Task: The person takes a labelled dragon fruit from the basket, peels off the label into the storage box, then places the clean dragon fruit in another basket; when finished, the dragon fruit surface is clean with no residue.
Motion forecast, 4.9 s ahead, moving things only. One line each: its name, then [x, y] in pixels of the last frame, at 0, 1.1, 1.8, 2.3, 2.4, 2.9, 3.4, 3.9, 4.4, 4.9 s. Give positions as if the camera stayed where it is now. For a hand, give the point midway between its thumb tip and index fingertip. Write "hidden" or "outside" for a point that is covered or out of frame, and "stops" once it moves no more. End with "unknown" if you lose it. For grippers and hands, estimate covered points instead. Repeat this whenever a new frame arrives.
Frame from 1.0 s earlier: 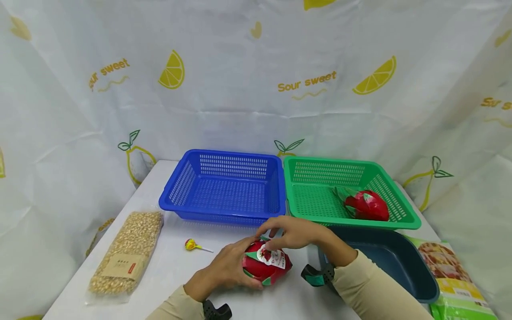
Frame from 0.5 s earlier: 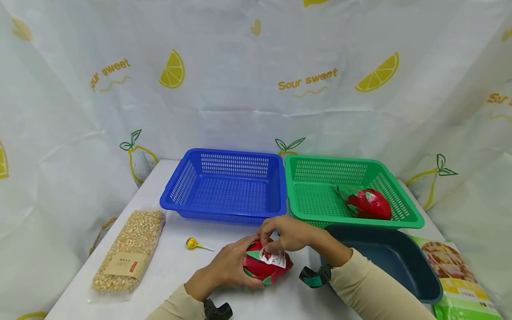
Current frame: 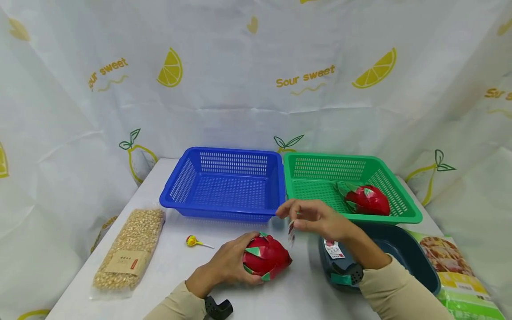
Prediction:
red dragon fruit: [266, 257] [265, 257] [265, 257] [265, 258] [266, 258] [266, 258] [268, 258] [292, 221] [321, 179] [333, 193]
white and red fruit label: [291, 233] [360, 254] stops
left hand: [268, 258] [267, 258] [268, 259] [267, 258] [267, 258] [268, 260] [269, 258] [293, 222] [323, 178] [335, 190]
right hand: [300, 229] [369, 256] [372, 249] [418, 209] [423, 205] [416, 215] stops

